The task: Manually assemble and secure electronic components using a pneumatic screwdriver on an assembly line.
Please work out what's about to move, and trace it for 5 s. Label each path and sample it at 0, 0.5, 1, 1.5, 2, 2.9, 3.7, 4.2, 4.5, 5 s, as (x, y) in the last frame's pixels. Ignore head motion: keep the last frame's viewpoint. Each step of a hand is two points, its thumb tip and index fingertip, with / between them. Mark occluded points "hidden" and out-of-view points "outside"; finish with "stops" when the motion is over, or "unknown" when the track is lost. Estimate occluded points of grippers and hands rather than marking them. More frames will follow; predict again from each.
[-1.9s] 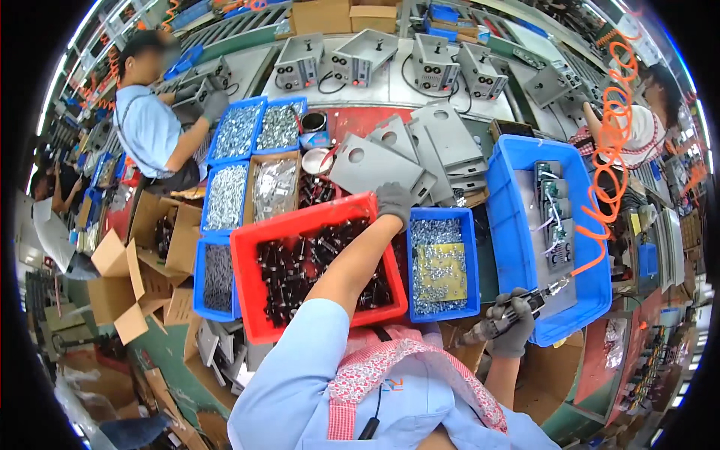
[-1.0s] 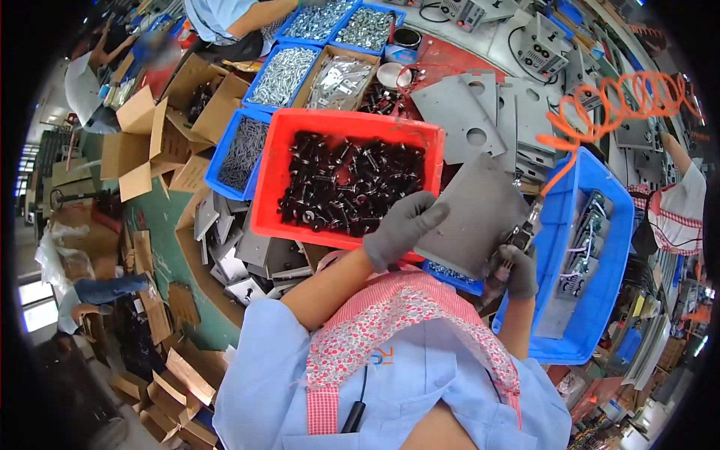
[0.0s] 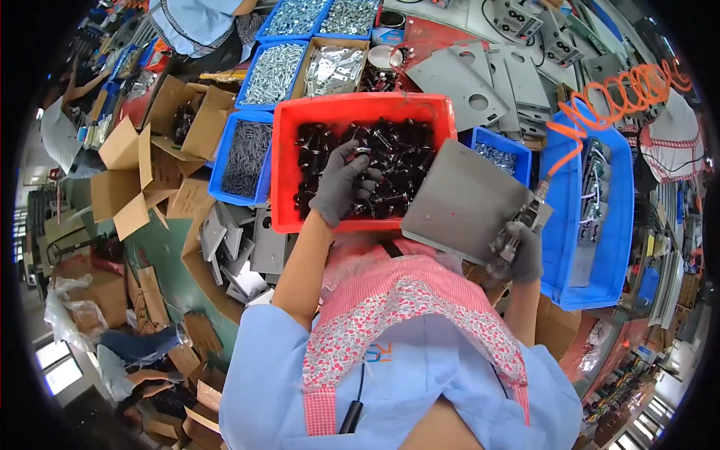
pneumatic screwdriver: (514, 233) (485, 209) (501, 215) (569, 205) (542, 205) (517, 198) (539, 190) (534, 201) (545, 188) (547, 181)
gray metal plate with round hole: (472, 205) (427, 193) (454, 200) (418, 157) (393, 147) (408, 158) (399, 164) (456, 180) (453, 181) (449, 175)
left hand: (362, 158)/(357, 142) (376, 185)/(388, 182) (418, 204)/(425, 196) (369, 188)/(372, 176) (362, 197)/(366, 185) (398, 195)/(404, 187) (398, 200)/(398, 186) (441, 217)/(441, 194) (438, 214)/(435, 197) (435, 214)/(427, 193)
right hand: (512, 226)/(511, 217) (481, 199)/(475, 192) (494, 201)/(492, 199) (574, 189)/(570, 181) (538, 193)/(543, 187) (502, 189)/(506, 181) (543, 183)/(545, 173) (534, 193)/(542, 169) (568, 178)/(564, 157) (587, 171)/(584, 156)

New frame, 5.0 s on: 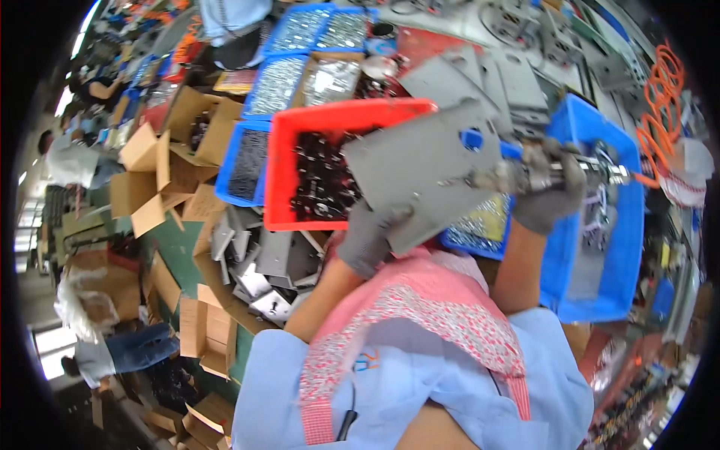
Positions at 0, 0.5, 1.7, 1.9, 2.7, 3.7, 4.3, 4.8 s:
pneumatic screwdriver: (526, 175) (530, 186) (552, 200) (537, 207) (537, 215) (556, 238) (522, 209) (534, 218)
gray metal plate with round hole: (425, 174) (433, 181) (215, 213) (202, 284) hidden hidden hidden hidden
gray metal plate with round hole: (441, 84) (441, 84) (441, 84) (441, 84) (441, 84) (472, 70) (528, 155) (472, 189)
left hand: (408, 212)/(405, 193) (419, 216)/(416, 200) (229, 248)/(219, 240) (220, 299)/(212, 303) (257, 177)/(248, 169) (462, 86)/(469, 91) (481, 225)/(481, 210) (407, 174)/(401, 165)
right hand: (571, 162)/(566, 145) (571, 172)/(566, 153) (584, 186)/(574, 170) (557, 185)/(555, 170) (544, 200)/(544, 190) (552, 227)/(558, 221) (538, 185)/(530, 173) (523, 212)/(526, 199)

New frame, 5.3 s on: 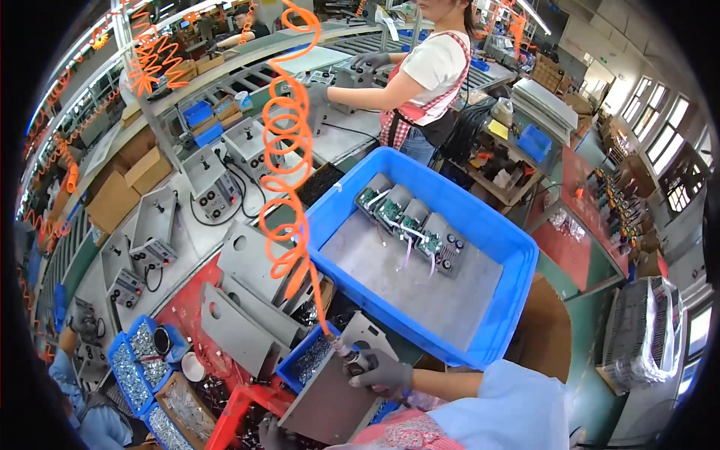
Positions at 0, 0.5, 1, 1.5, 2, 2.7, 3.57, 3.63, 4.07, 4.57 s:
pneumatic screwdriver: (362, 369) (332, 355) (344, 355) (368, 394) (355, 392) (322, 303) (305, 328) (305, 328) (311, 337) (329, 370)
gray metal plate with round hole: (338, 388) (309, 372) (306, 378) (321, 406) (311, 421) (249, 404) (263, 409) (265, 410) (272, 420) (250, 412)
left hand: (276, 420)/(275, 414) (281, 423)/(280, 413) (298, 419)/(300, 408) (313, 440)/(312, 422) (314, 447)/(311, 431) (279, 445)/(274, 437) (287, 446)/(282, 438) (290, 448)/(284, 440) outside/(293, 446) (279, 448)/(277, 436)
right hand: (351, 384)/(349, 373) (321, 366)/(315, 337) (327, 362)/(328, 355) (348, 394)/(348, 382) (328, 392)/(331, 384) (308, 308)/(308, 300) (299, 344)/(292, 336) (300, 346)/(293, 337) (307, 351)/(298, 346) (319, 375)/(311, 367)

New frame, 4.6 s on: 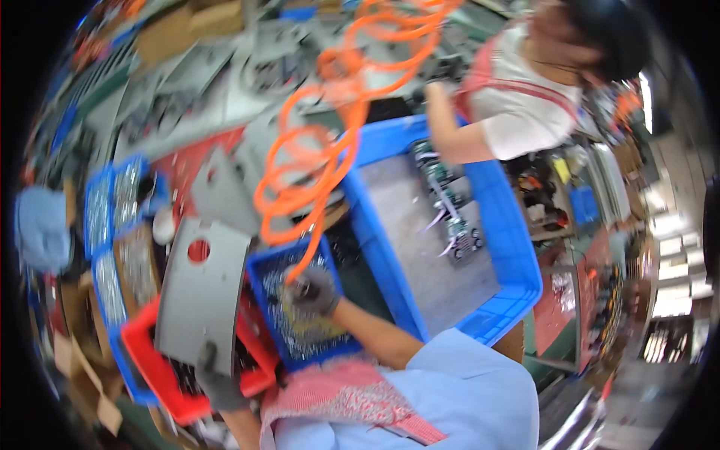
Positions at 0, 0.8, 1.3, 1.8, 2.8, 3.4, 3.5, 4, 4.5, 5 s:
pneumatic screwdriver: (304, 292) (304, 279) (308, 368) (265, 396) (278, 350) (292, 366) (309, 370) (350, 359) (281, 354) (342, 366)
gray metal plate with round hole: (202, 295) (202, 288) (246, 312) (250, 343) outside hidden hidden hidden hidden hidden
gray metal plate with round hole: (223, 191) (223, 191) (223, 191) (223, 191) (223, 191) (223, 191) (223, 191) (223, 194) (229, 355) (294, 359)
left hand: (212, 346)/(215, 331) (203, 342)/(207, 326) (241, 355)/(239, 333) (250, 375)/(250, 354) outside (162, 326)/(156, 316) (217, 260)/(213, 250) (219, 207)/(217, 204) (185, 353)/(193, 339) (185, 336)/(193, 335)
right hand: (291, 291)/(289, 280) (287, 283)/(289, 272) (292, 365)/(284, 337) (272, 397)/(255, 367) (273, 343)/(253, 315) (278, 361)/(275, 348) (291, 371)/(290, 360) (325, 355)/(333, 343) (270, 361)/(269, 337) (330, 361)/(327, 343)

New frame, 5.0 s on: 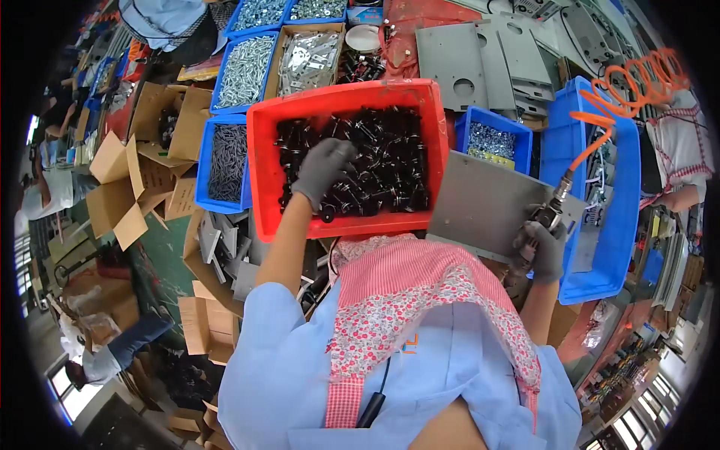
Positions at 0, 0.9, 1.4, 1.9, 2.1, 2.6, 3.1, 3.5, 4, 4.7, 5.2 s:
pneumatic screwdriver: (537, 236) (529, 228) (529, 231) (513, 205) (513, 204) (519, 212) (570, 194) (555, 172) (538, 168) (579, 202) (545, 224)
gray metal plate with round hole: (495, 211) (489, 205) (485, 207) (453, 188) (459, 187) (469, 182) (398, 90) (424, 112) (415, 111) (448, 140) (456, 189)
left hand: (348, 145)/(351, 150) (386, 125)/(387, 119) (400, 150)/(400, 139) (410, 183)/(423, 179) (417, 170)/(439, 178) (435, 198)/(438, 184) (342, 149)/(359, 134) (373, 160)/(379, 146) (375, 162)/(380, 150) (417, 175)/(416, 154) (427, 210)/(436, 200)
right hand: (531, 226)/(530, 210) (524, 222)/(523, 207) (526, 218)/(524, 204) (510, 188)/(505, 175) (511, 187)/(506, 177) (525, 190)/(522, 185) (572, 177)/(577, 175) (546, 158)/(555, 154) (530, 155)/(535, 156) (588, 196)/(590, 175) (558, 217)/(574, 186)

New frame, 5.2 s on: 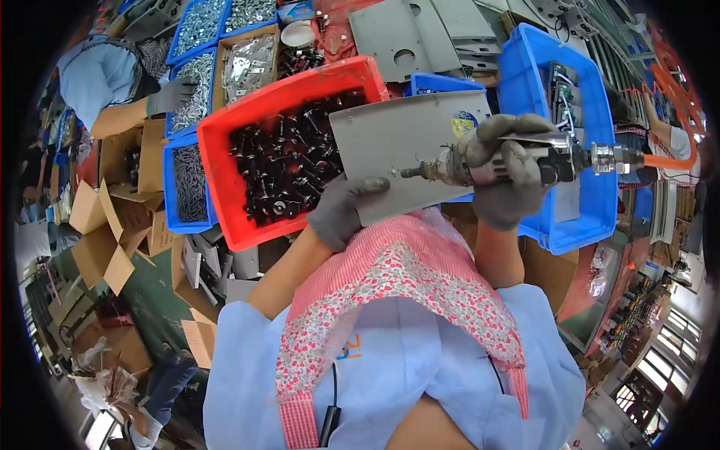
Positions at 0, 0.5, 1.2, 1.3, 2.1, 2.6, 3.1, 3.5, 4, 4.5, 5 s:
pneumatic screwdriver: (501, 163) (493, 160) (470, 162) (463, 164) (507, 141) (530, 161) (538, 193) (530, 169) (514, 185) (512, 181) (509, 176)
gray metal plate with round hole: (407, 155) (403, 142) (400, 145) (394, 148) (185, 307) hidden hidden hidden hidden hidden hidden
gray metal plate with round hole: (388, 40) (388, 40) (388, 40) (388, 40) (388, 40) (388, 40) (388, 40) (386, 26) (453, 100) (515, 172) (453, 152)
left hand: (381, 182)/(391, 172) (381, 177)/(385, 165) (385, 181)/(384, 162) (382, 182)/(380, 164) (201, 326)/(194, 335) (347, 77)/(341, 68) (420, 59)/(400, 42) (409, 29)/(396, 21) (400, 85)/(394, 97) (364, 78)/(370, 77) (333, 121)/(334, 114)
right hand: (513, 152)/(522, 114) (483, 146)/(510, 112) (464, 160)/(479, 109) (460, 167)/(459, 107) (530, 116)/(521, 94) (522, 150)/(525, 136) (528, 179)/(535, 173) (511, 161)/(518, 156) (528, 133)/(514, 126) (516, 135)/(498, 137) (518, 145)/(509, 146)

